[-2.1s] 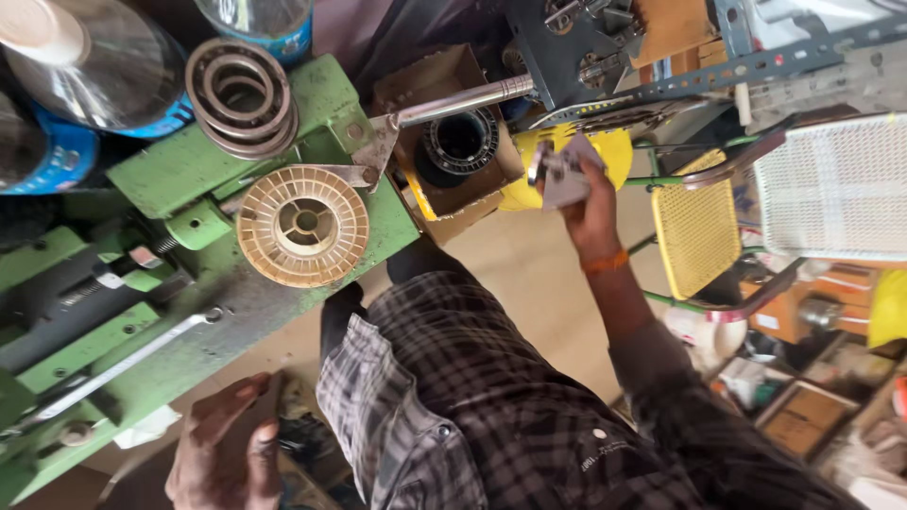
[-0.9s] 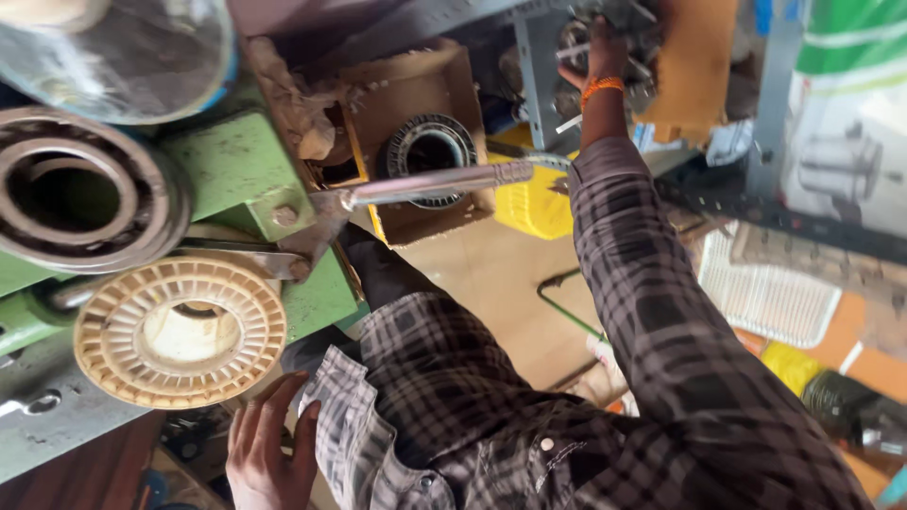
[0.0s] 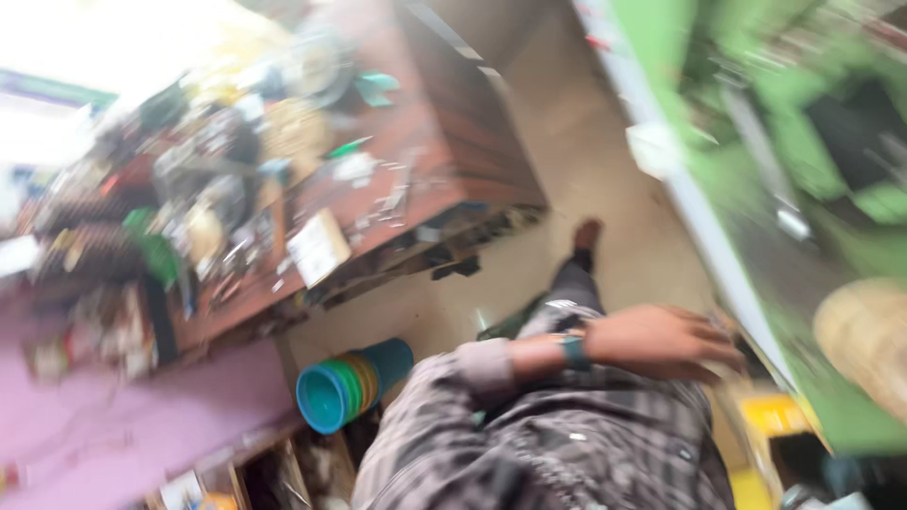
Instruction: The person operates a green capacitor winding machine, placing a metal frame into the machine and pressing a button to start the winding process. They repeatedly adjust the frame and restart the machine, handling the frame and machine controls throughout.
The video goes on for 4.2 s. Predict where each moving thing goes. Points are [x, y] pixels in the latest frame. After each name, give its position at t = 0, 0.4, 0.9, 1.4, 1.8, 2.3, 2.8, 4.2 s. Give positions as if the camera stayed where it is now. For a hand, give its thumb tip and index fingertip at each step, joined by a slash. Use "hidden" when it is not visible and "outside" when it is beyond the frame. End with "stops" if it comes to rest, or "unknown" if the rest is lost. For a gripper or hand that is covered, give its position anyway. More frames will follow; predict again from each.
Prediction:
metal winding die with triangular wings: outside [887, 431] [701, 204] [809, 257] [899, 319] outside outside outside
left hand: [715, 388]/[748, 366] [735, 327]/[800, 286] [693, 178]/[699, 200] [761, 208]/[766, 227] [822, 289]/[840, 255] [743, 144]/[787, 141] outside outside
right hand: outside [861, 295]/[848, 271] [743, 290]/[875, 224] [693, 283]/[896, 297] [775, 310]/outside outside outside outside

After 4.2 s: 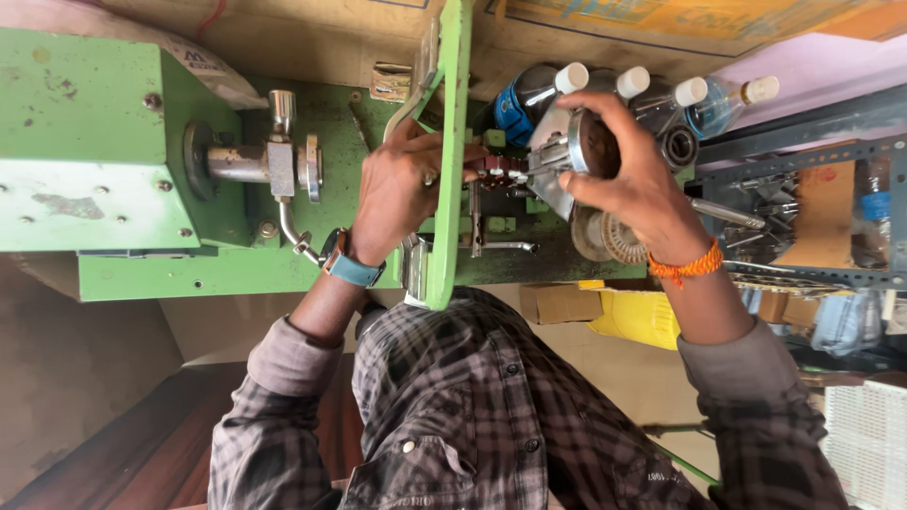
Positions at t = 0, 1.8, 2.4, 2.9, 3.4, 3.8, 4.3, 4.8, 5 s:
metal winding die with triangular wings: [570, 156] [255, 78] [281, 166] [97, 290] [351, 162] [332, 165] [332, 163] [339, 177] [339, 177]
copper-wound fan stator with pink rim: [489, 167] [468, 164] [468, 164] [468, 164] [468, 164] [462, 169] [443, 162] [453, 167] [454, 166]
left hand: [475, 177]/[480, 151] [243, 356]/[237, 322] [249, 339]/[262, 331] [332, 239]/[346, 235] [362, 192]/[364, 176] [364, 204]/[363, 181] [377, 184]/[372, 159] [390, 172]/[388, 150] [395, 175]/[397, 165]
right hand: [563, 188]/[562, 113] [352, 41]/outside [418, 138]/[381, 87] [365, 153]/[322, 78] [568, 161]/[563, 151] [492, 172]/[500, 154] [471, 159]/[478, 140] [464, 195]/[452, 140] [461, 195]/[449, 138]

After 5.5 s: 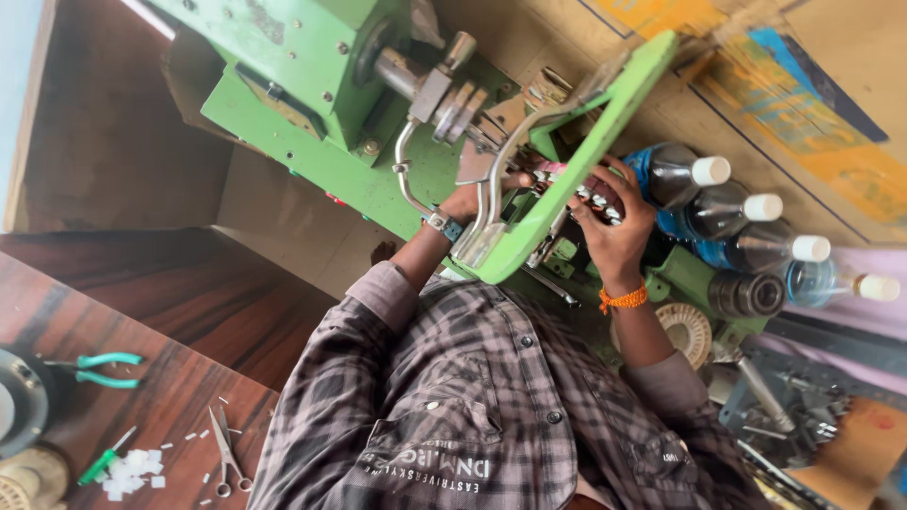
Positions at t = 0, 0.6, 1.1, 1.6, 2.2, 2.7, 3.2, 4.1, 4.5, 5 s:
copper-wound fan stator with pink rim: [578, 191] [574, 186] [569, 192] [557, 188] stops
chrome lever handle: [765, 395] [765, 395] [765, 395] [765, 395] [765, 395] [710, 401] [695, 404] [675, 405] stops
left hand: [531, 180]/[533, 170] [539, 191]/[541, 179] [540, 205]/[544, 202] [513, 190]/[512, 180] [434, 143]/[459, 126] [392, 138]/[445, 106] [366, 158]/[406, 139] [397, 232]/[396, 220] [430, 226]/[449, 219] [498, 216]/[502, 206]
right hand: [568, 198]/[591, 167] [579, 202]/[601, 171] [576, 208]/[596, 182] [560, 204]/[580, 177] [658, 242]/[667, 228] [743, 385]/[714, 381] [701, 422]/[680, 420] [602, 403]/[594, 402] [528, 373]/[519, 368] [579, 311]/[568, 306]

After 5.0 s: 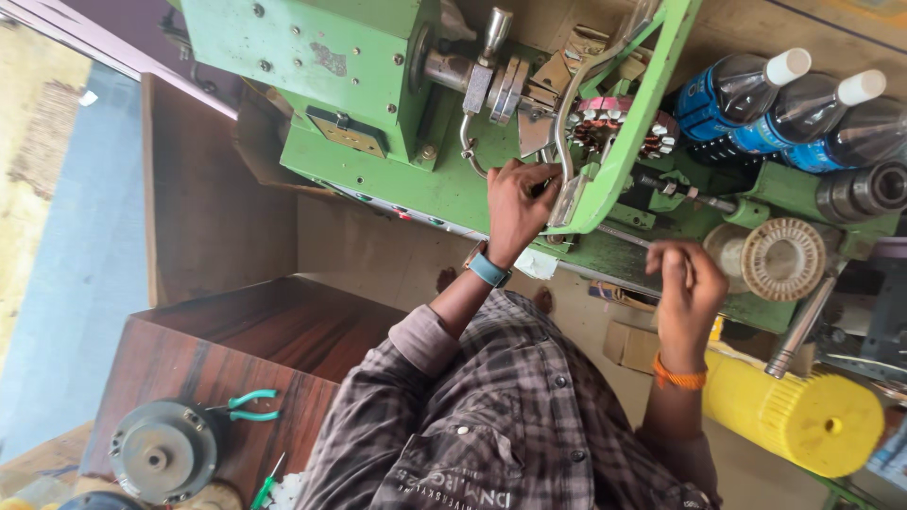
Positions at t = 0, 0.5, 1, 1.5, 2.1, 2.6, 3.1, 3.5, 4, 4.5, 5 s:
curved chrome flyer arm: [468, 147] [472, 154] [466, 153] [479, 97] [463, 147] [453, 137] [446, 141] [449, 142] [447, 145] [454, 131] [493, 61]
left hand: [562, 180]/[562, 170] [570, 188]/[571, 181] [556, 192]/[564, 179] [528, 88]/[519, 66] [454, 190]/[456, 181] [527, 214]/[530, 189] [521, 216]/[520, 188] [521, 224]/[529, 186] [520, 222]/[526, 184] [496, 157]/[499, 130] [454, 161]/[455, 155]
right hand: [669, 250]/[656, 249] [585, 190]/[591, 158] [568, 187]/[582, 174] [669, 155]/[662, 165] [645, 173]/[651, 175] [650, 178]/[654, 183] [564, 221]/[564, 221] [580, 227]/[575, 229] [607, 218]/[607, 220] [610, 183]/[608, 176] [695, 173]/[696, 172]

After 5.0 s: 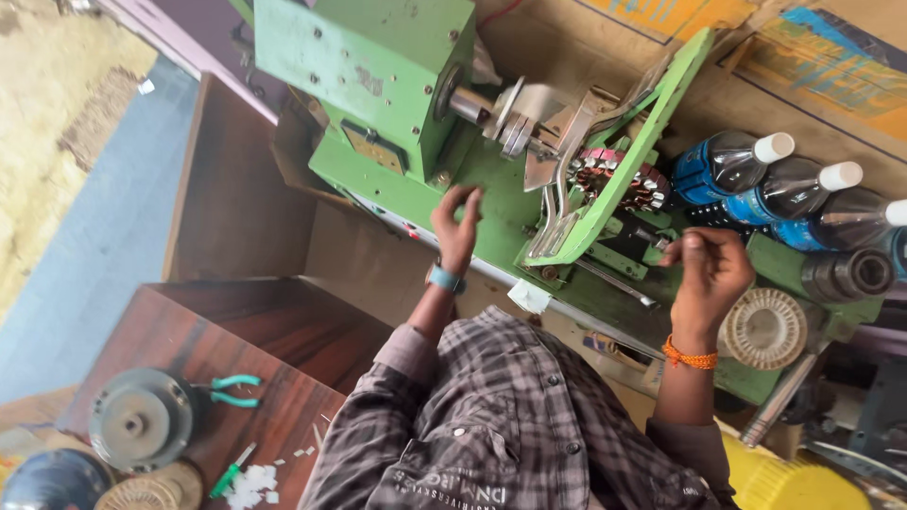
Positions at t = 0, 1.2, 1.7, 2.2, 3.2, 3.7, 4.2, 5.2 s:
curved chrome flyer arm: [522, 108] [522, 108] [480, 158] [474, 181] stops
left hand: [472, 189]/[475, 184] [543, 173]/[553, 145] [520, 209]/[523, 195] [443, 187]/[412, 165] [423, 192]/[382, 152] [413, 203]/[384, 150] [402, 206]/[377, 148] [393, 215]/[370, 161]

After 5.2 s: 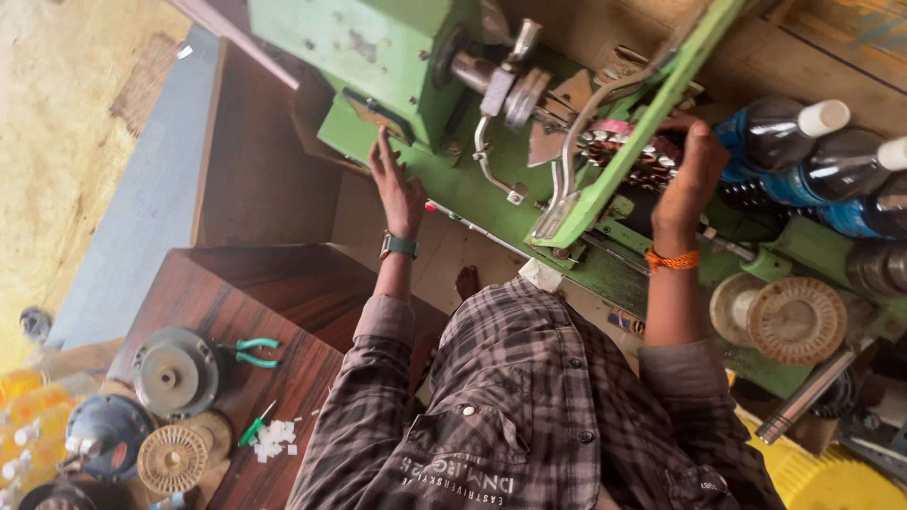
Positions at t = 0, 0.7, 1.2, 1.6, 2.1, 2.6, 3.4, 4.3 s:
copper-wound fan stator with pink rim: [631, 153] [629, 151] [636, 149] [649, 144] stops
left hand: [406, 184]/[380, 128] [415, 180]/[378, 126] [423, 175]/[381, 128] [418, 178]/[382, 124] [425, 173]/[382, 124] [422, 168]/[380, 124] [424, 168]/[381, 122] [418, 163]/[374, 121]
right hand: [702, 129]/[660, 134] [702, 124]/[652, 134] [703, 125]/[675, 123] [722, 116]/[690, 121] [726, 116]/[696, 115] [721, 120]/[687, 119] [723, 120]/[686, 120] [719, 117]/[682, 114]

